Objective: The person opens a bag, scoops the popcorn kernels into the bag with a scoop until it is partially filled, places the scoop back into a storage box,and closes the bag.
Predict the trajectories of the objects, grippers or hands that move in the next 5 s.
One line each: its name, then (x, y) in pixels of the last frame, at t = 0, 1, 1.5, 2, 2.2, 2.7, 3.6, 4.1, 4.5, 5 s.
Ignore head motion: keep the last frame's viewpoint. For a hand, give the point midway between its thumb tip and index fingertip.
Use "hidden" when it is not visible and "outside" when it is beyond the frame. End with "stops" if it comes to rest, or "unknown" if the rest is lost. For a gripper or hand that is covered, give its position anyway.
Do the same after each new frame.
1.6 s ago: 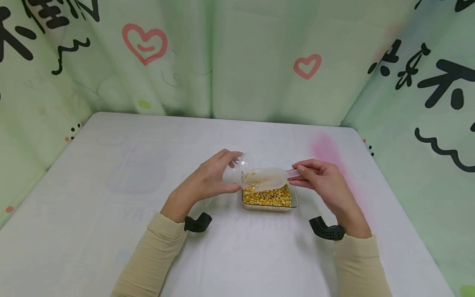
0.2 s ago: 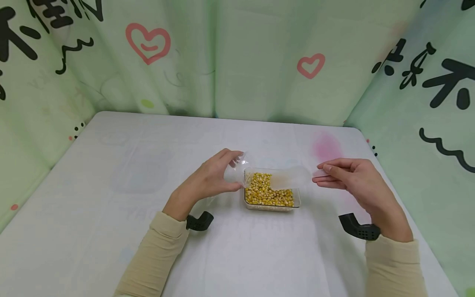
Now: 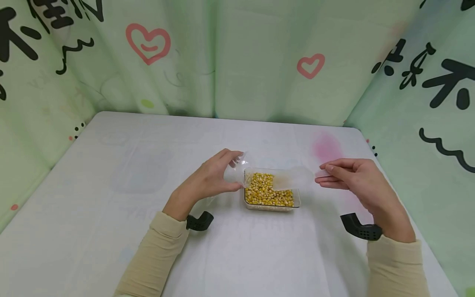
translucent plastic scoop: (297, 177) (294, 181) (291, 183) (285, 185) (284, 185) (281, 185) (279, 184) (279, 183) (276, 184) (274, 185)
right hand: (328, 167) (316, 171) (312, 174) (307, 178) (306, 178) (303, 177) (301, 175) (304, 175) (297, 177) (297, 177)

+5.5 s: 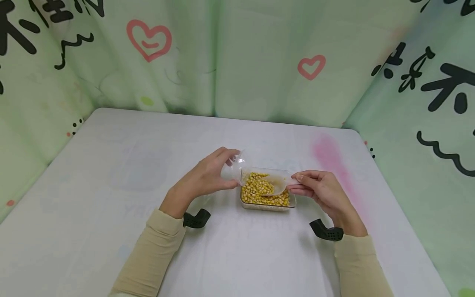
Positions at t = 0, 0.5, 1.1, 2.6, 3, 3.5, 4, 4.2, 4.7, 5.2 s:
translucent plastic scoop: (274, 185) (275, 182) (275, 180) (280, 171) (274, 168) (274, 169) (272, 169) stops
left hand: (245, 168) (245, 168) (245, 169) (251, 175) stops
right hand: (299, 176) (304, 176) (306, 175) (315, 168) (309, 164) (308, 163) stops

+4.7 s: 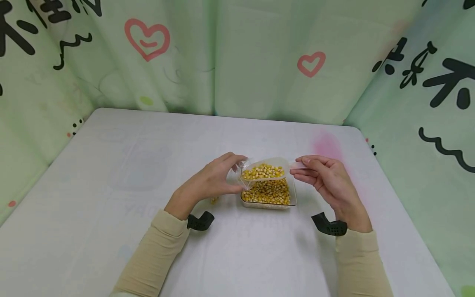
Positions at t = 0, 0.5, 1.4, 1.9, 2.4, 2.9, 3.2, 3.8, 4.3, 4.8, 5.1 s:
translucent plastic scoop: (271, 168) (270, 168) (270, 167) (272, 165) (291, 162) (291, 171) (292, 173) (294, 177) (301, 181) (302, 186) (297, 189)
right hand: (305, 161) (305, 161) (304, 160) (307, 158) (326, 156) (326, 166) (325, 168) (326, 166) (330, 164) (326, 169) (319, 173)

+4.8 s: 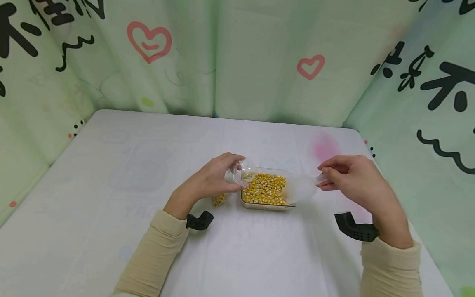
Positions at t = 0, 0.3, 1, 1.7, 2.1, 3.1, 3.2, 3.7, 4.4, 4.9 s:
translucent plastic scoop: (302, 187) (297, 190) (289, 193) (285, 193) (283, 191) (277, 191) stops
right hand: (326, 170) (319, 174) (312, 180) (308, 185) (309, 183) (301, 182) stops

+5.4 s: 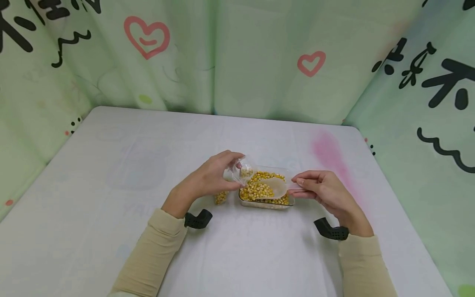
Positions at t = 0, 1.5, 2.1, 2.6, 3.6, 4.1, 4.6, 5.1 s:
translucent plastic scoop: (275, 188) (281, 182) (288, 178) (290, 172) (278, 174) (274, 171) stops
left hand: (250, 171) (250, 170) (253, 172) (255, 174) stops
right hand: (300, 180) (312, 177) (322, 174) (327, 170) (314, 169) (310, 165) stops

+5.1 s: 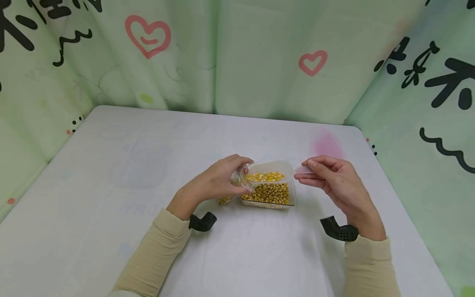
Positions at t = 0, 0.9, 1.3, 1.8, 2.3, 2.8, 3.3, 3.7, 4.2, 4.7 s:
clear plastic bag: (237, 179) (238, 179) (237, 179) (236, 178) (233, 177) stops
translucent plastic scoop: (275, 172) (276, 171) (292, 167) (296, 168) (297, 171) (297, 173) (298, 173) (298, 173) (294, 174) (289, 175)
left hand: (257, 176) (257, 176) (257, 175) (256, 173) (252, 170) (246, 168) (250, 169) stops
right hand: (311, 165) (313, 167) (328, 162) (331, 162) (329, 163) (328, 164) (326, 163) (324, 162) (318, 163) (313, 166)

